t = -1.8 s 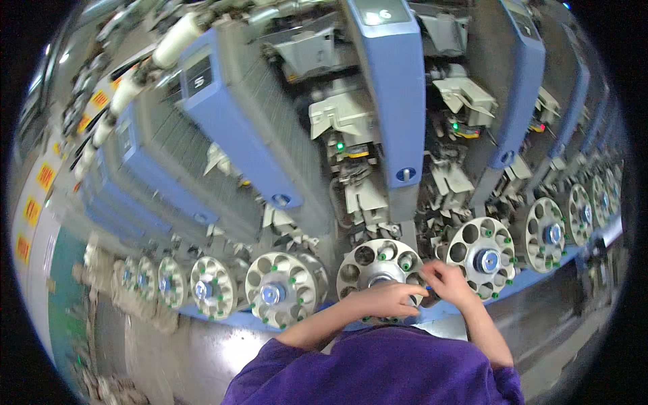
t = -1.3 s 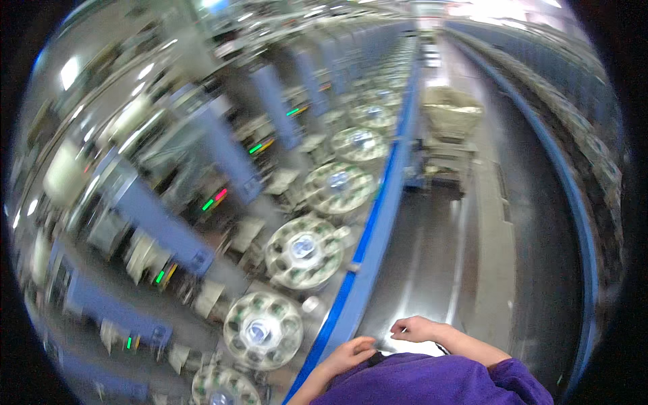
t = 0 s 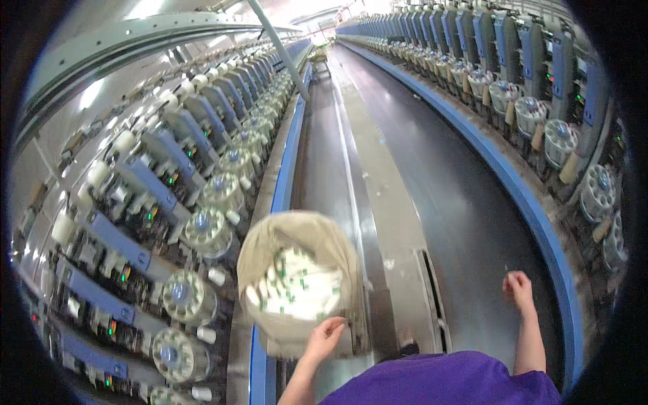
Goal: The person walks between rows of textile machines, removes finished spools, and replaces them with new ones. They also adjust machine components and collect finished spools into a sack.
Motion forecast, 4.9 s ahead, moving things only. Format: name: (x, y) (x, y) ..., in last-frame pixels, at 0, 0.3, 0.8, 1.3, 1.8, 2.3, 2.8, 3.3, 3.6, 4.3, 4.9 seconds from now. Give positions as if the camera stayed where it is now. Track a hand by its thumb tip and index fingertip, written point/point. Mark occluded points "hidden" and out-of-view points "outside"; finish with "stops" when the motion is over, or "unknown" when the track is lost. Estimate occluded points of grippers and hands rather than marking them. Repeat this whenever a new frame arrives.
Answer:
left hand: (347, 330)/(345, 321) (383, 202)/(384, 194) (330, 255)/(328, 261) (317, 128)/(316, 130) (318, 154)/(316, 159) (306, 97)/(306, 99) (309, 117)/(308, 121) (305, 90)/(305, 93) (296, 83)/(295, 85) (274, 102)/(270, 104) (276, 100)/(271, 101)
right hand: (511, 288)/(509, 291) (501, 313)/(505, 314) (385, 119)/(386, 121) (428, 165)/(433, 168) (344, 90)/(345, 93) (381, 109)/(383, 110) (334, 82)/(335, 83) (344, 88)/(346, 89) (311, 76)/(312, 77) (324, 85)/(326, 86) (328, 88)/(330, 88)

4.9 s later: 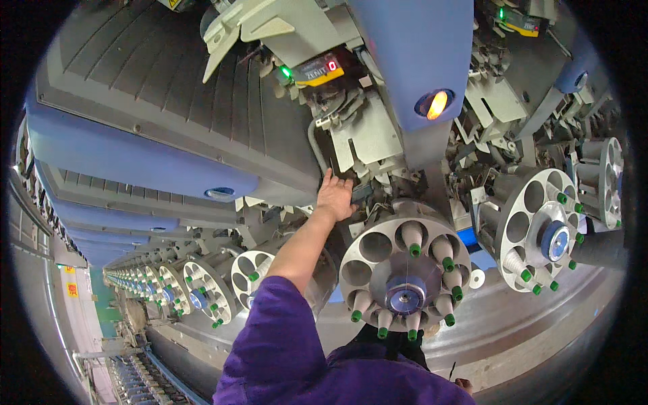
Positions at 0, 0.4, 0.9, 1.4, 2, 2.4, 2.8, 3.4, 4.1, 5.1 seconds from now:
black-tipped machine arm: (354, 192) (335, 178) (304, 140) (302, 150) (323, 162) (323, 162) (323, 162) (361, 188) hidden hidden
blue machine cover panel: (425, 56) (425, 56) (425, 56) (425, 56) (425, 56) (425, 56) (425, 56) (425, 56) (425, 56) outside
left hand: (355, 207)/(347, 181) (321, 194)/(320, 166) (287, 152)/(291, 124) (302, 166)/(284, 137) (311, 92)/(299, 79) (318, 116)/(315, 117) (323, 185)/(323, 158) (346, 204)/(374, 188) (302, 267)/(307, 250) (342, 279)/(342, 275)
right hand: (458, 379)/(459, 379) (447, 373)/(445, 373) (428, 385)/(426, 385) (418, 378)/(415, 379) (440, 356)/(438, 356) (434, 369)/(437, 362) (449, 354)/(450, 351) (444, 366)/(445, 368) (463, 106)/(469, 114) unknown

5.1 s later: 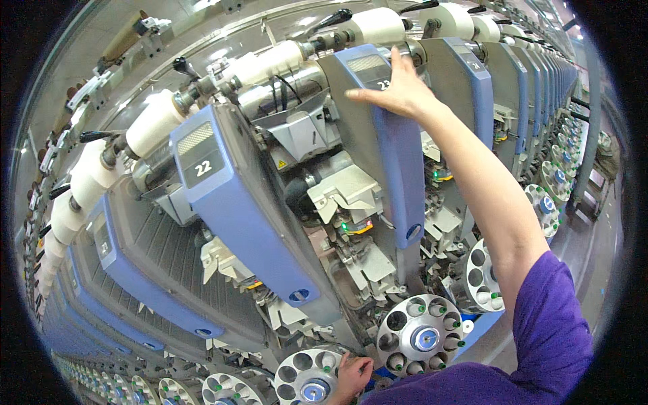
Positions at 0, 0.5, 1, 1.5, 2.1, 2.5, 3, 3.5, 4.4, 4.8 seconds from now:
blue machine cover panel: (400, 147) (420, 182) (414, 186) (443, 187) (403, 151) (363, 168) stops
left hand: (372, 364)/(371, 362) (374, 361)/(370, 358) (373, 362)/(370, 358) (375, 362)/(372, 357) (375, 363)/(372, 358) (370, 362)/(369, 362) (363, 357)/(361, 357) (366, 354)/(356, 353) (361, 331)/(358, 325) (360, 318)/(354, 311)
right hand: (354, 101)/(400, 49) (390, 173)/(399, 105) (395, 150)/(385, 118) (409, 145)/(395, 110) (358, 96)/(384, 60) (371, 122)/(376, 92) (416, 241)/(410, 230) (408, 238)/(406, 224) outside outside

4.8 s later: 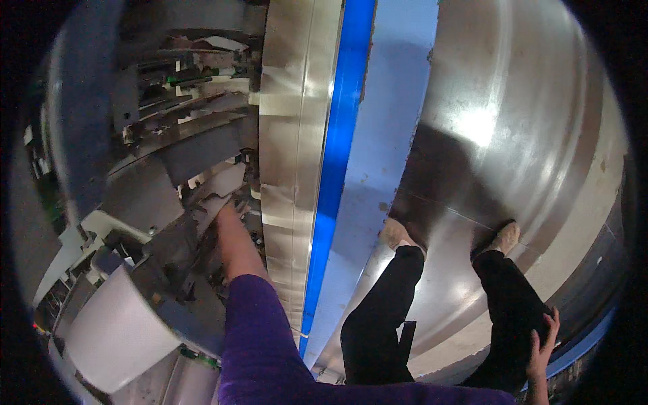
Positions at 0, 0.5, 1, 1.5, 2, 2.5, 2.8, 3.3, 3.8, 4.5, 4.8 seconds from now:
left hand: (230, 185)/(221, 183) (463, 270)/(492, 229) unknown
right hand: (537, 333)/(547, 314) (510, 337)/(521, 320) unknown

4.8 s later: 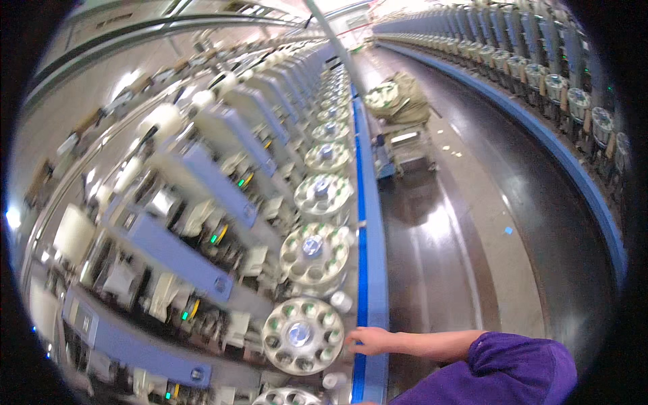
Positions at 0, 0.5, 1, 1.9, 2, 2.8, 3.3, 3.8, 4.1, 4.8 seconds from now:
cart with beige sack of spools: (398, 103) (398, 103) (398, 103) (390, 94) (388, 92) (381, 86) (376, 76) (377, 77) stops
bunch of white yarn spools: hidden hidden hidden hidden hidden (352, 81) (362, 92) (364, 96) stops
left hand: outside/(385, 403) (424, 129)/(438, 127) (413, 96)/(413, 95) (369, 109)/(364, 112) (370, 106)/(365, 108) (350, 80)/(350, 81) (366, 93)/(367, 90) (369, 96)/(370, 95) (368, 98)/(369, 97) (366, 100)/(368, 99)
right hand: (350, 352)/(349, 345) (440, 222)/(440, 223) (517, 171)/(519, 176) (398, 82)/(399, 79) (396, 80)/(397, 77) (394, 77)/(395, 75) (378, 78)/(377, 76) (379, 81)/(378, 79) (379, 84)/(379, 81) (379, 89)/(381, 87)

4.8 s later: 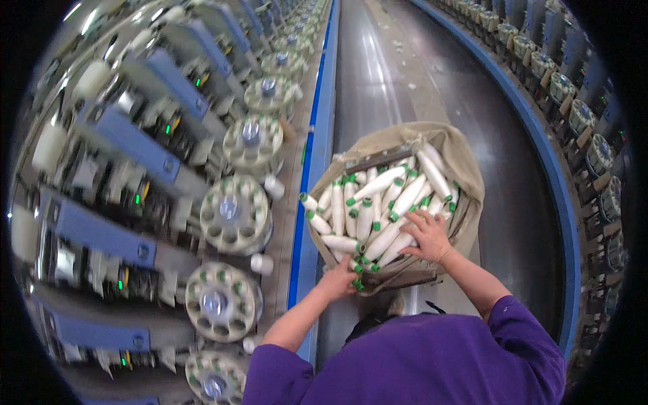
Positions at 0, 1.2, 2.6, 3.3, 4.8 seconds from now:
cart with beige sack of spools: (395, 208) (395, 249) (403, 308) (399, 117) (399, 117)
bunch of white yarn spools: (346, 279) (336, 262) (355, 317) outside (477, 95)
white yarn spool with green core: (396, 248) (396, 248) (403, 268) (415, 404) hidden
left hand: (348, 289)/(353, 278) (345, 264)/(351, 256) (365, 327)/(369, 322) (323, 386)/(330, 392) (462, 66)/(466, 68)
right hand: (401, 250)/(404, 228) (391, 246)/(398, 224) (417, 273)/(419, 261) outside (533, 119)/(529, 126)

